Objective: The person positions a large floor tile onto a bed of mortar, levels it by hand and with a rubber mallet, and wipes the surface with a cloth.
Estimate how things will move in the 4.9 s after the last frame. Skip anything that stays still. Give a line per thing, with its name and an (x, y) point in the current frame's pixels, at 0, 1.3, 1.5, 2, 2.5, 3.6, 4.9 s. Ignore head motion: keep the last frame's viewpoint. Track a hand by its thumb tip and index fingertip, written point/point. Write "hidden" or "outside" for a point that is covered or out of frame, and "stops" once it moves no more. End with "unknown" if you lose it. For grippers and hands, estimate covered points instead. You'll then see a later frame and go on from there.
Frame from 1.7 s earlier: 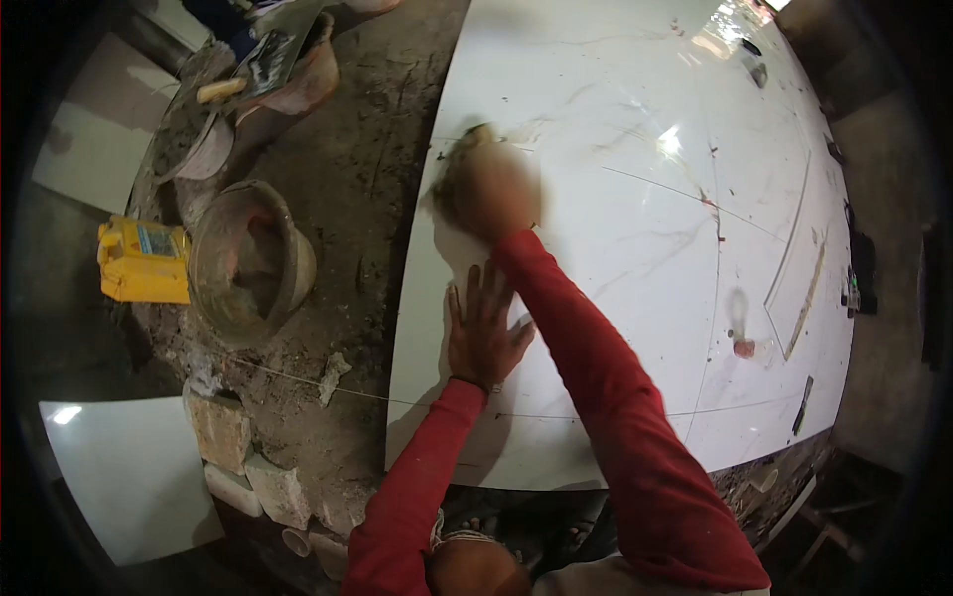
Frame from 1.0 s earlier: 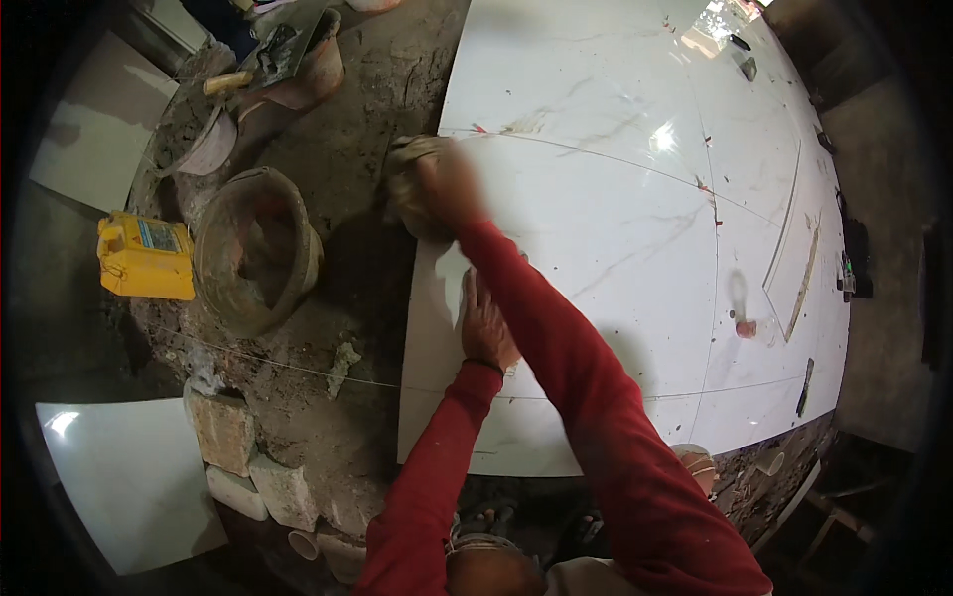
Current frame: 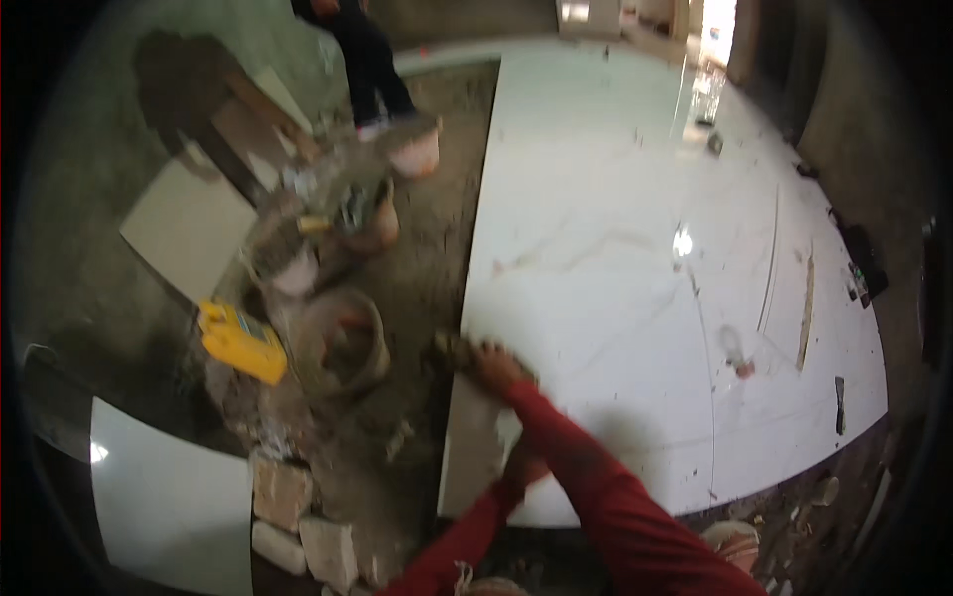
dirty beige cloth: (459, 355) (776, 426) stops
rubber mallet with wooden handle: hidden (739, 569) (695, 565) (691, 575) outside (723, 356) (690, 429)
left hand: (542, 450)/(545, 427) outside outside outside/(416, 581) (521, 499)/(500, 469) (643, 332)/(635, 297) (673, 318)/(667, 284)
right hand: (459, 374)/(460, 356) (683, 594)/(687, 561) outside/(680, 588) (680, 590)/(698, 585) (703, 593)/outside (732, 350)/(756, 326) (693, 447)/(719, 432)

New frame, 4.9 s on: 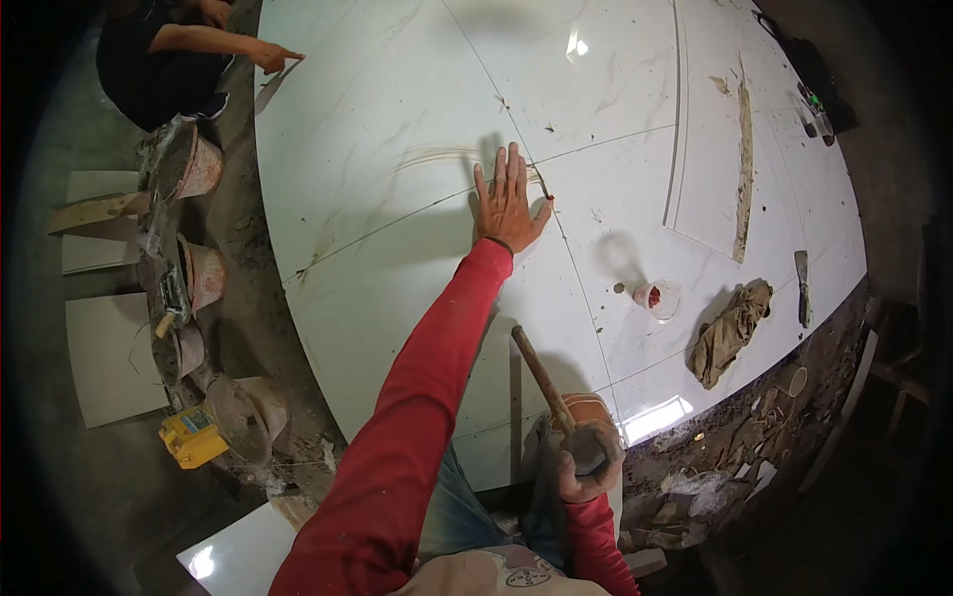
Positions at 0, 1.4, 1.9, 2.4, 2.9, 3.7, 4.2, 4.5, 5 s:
dirty beige cloth: (730, 332) (730, 332) (730, 332) (729, 387) (771, 545) (790, 535) (797, 531) (810, 506) (802, 564)
rubber mallet with wooden handle: (566, 417) (754, 357) (760, 294) (782, 328) stops
left hand: (547, 204)/(524, 159) (466, 345)/(433, 301) (452, 495)/(423, 450) (612, 513)/(591, 447) outside/(762, 558) outside/(718, 562) (690, 593)/(710, 556) outside/(709, 567) outside/(709, 566)
right hand: (564, 451)/(603, 428) (770, 404)/(763, 387) (711, 307)/(725, 312) (768, 394)/(766, 365) (782, 549)/(812, 529) (816, 549)/(826, 543) unknown

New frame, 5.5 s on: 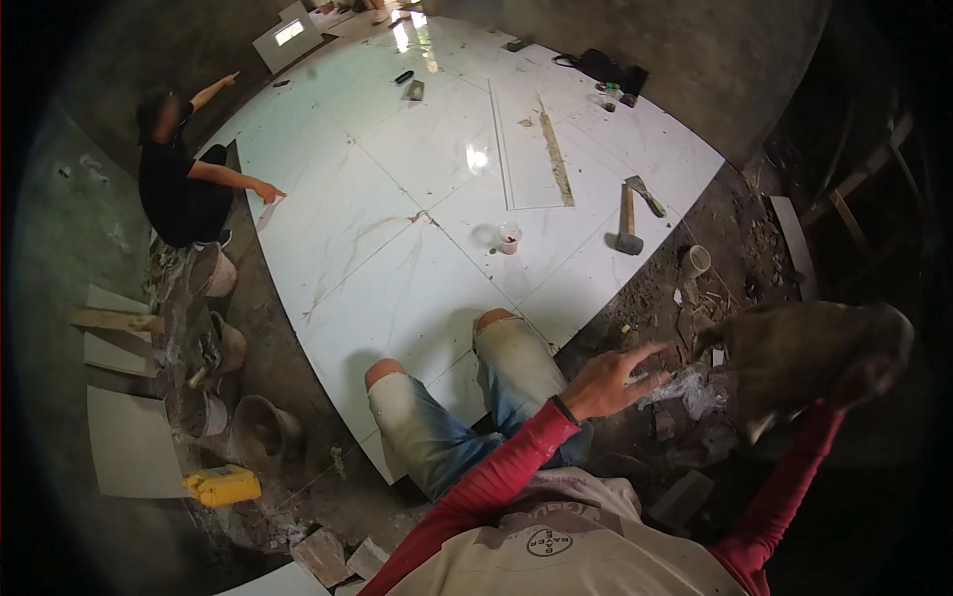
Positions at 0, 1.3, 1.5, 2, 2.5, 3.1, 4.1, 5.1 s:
dirty beige cloth: (804, 358) (696, 326) (584, 299) (465, 247) (433, 273) (417, 251) (434, 288) (436, 281)
left hand: (657, 381)/(656, 345) (678, 337)/(669, 290) (633, 337)/(606, 276) (408, 281)/(404, 279) (418, 225)/(414, 227) (371, 290)/(356, 280) (352, 348)/(329, 345) (351, 347)/(329, 345)
right hand: (878, 355)/(878, 327) (718, 332)/(694, 310) (620, 285)/(610, 258) (489, 216)/(486, 217) (410, 293)/(424, 264) (400, 256)/(416, 225) (429, 303)/(442, 268) (463, 213)/(465, 201)

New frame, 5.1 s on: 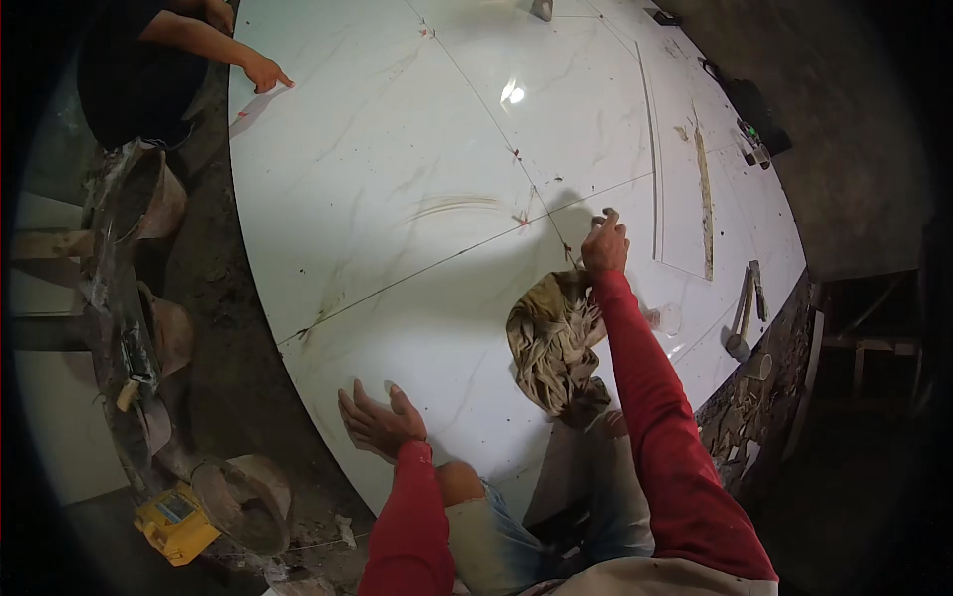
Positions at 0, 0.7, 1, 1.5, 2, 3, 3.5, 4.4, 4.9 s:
dirty beige cloth: (557, 346) (557, 346) (557, 346) (557, 346) (557, 346) (555, 327) (486, 307) (432, 272) (476, 248)
right hand: (596, 228)/(603, 212) (608, 232)/(610, 213) (599, 223)/(606, 206) (603, 233)/(603, 224) (597, 238)/(600, 231) (540, 332)/(569, 300) (479, 305)/(495, 261) (421, 280)/(440, 240) (451, 259)/(480, 222)

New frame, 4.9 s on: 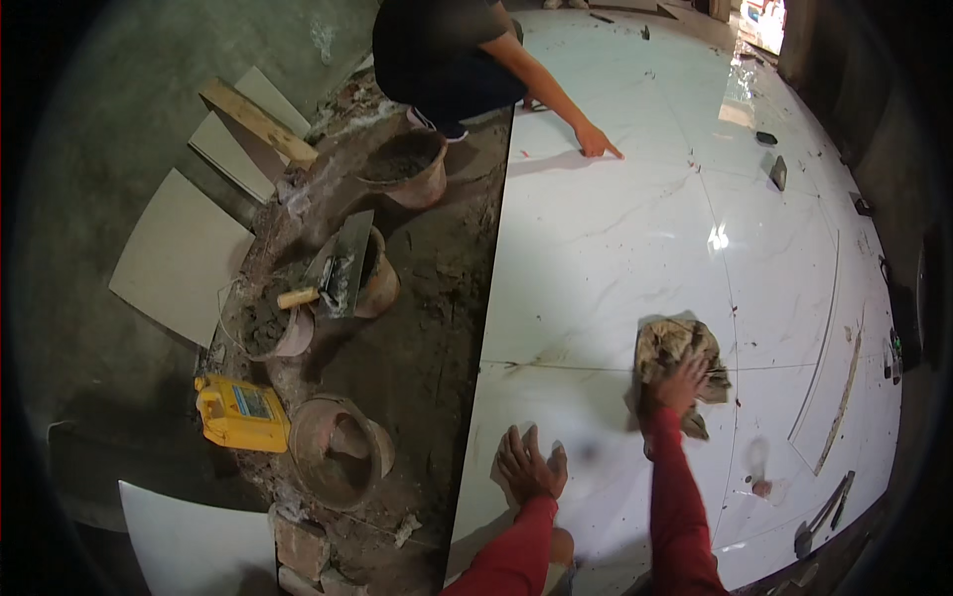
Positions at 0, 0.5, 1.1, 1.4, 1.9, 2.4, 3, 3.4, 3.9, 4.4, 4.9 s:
dirty beige cloth: (677, 372) (685, 377) (688, 331) (577, 352) (683, 349) (580, 323) (632, 380) (623, 378) (506, 376) (644, 368) (497, 414)
left hand: (556, 448)/(530, 429) (558, 452)/(533, 430) (557, 453)/(533, 431) (554, 449)/(529, 431) (560, 452)/(535, 431) (558, 451)/(534, 433) (514, 366)/(513, 359) (510, 414)/(508, 408) (552, 467)/(546, 447) (552, 461)/(550, 453) (561, 478)/(561, 452)
right hand: (647, 372)/(682, 353) (671, 375)/(697, 348) (667, 321)/(702, 306) (560, 353)/(570, 328) (673, 322)/(702, 305) (568, 334)/(574, 302) (624, 389)/(635, 358) (622, 378)/(641, 344) (498, 382)/(505, 355) (634, 375)/(645, 343) (481, 424)/(473, 401)

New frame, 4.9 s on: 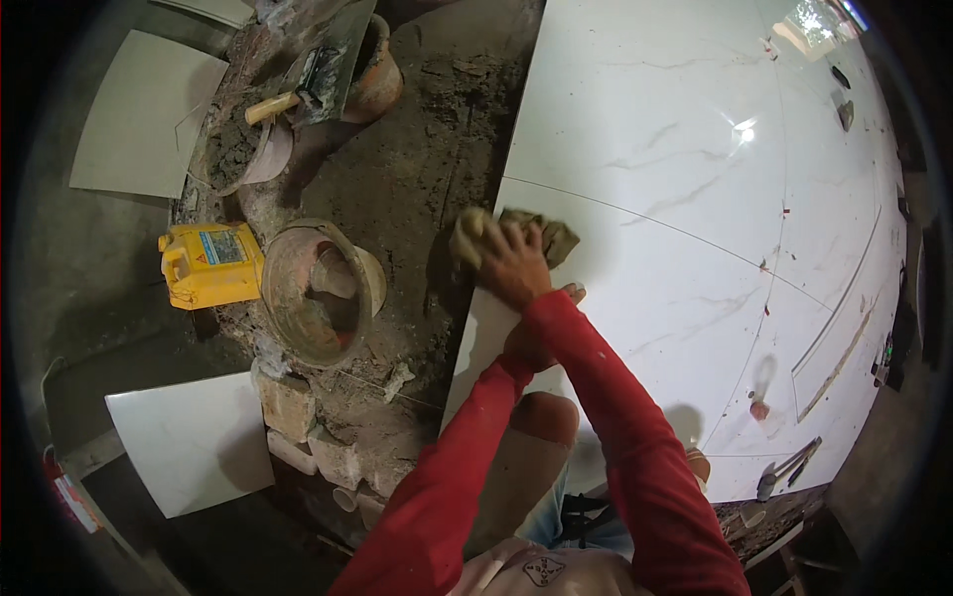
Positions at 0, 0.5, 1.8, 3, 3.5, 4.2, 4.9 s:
dirty beige cloth: (511, 244) (523, 231) (619, 343) (449, 257) (729, 480) (748, 473) (748, 473)
left hand: (571, 335)/(575, 302) (572, 334)/(577, 312) (516, 185)/(513, 179) (543, 333)/(547, 302) (525, 433)/(492, 382) (498, 545)/(445, 522) (471, 564)/(406, 545)
right hand: (485, 253)/(480, 223) (524, 242)/(523, 209) (599, 362)/(619, 336) (453, 270)/(471, 246) (752, 480)/(743, 460) (672, 409)/(707, 396) (683, 316)/(700, 283)

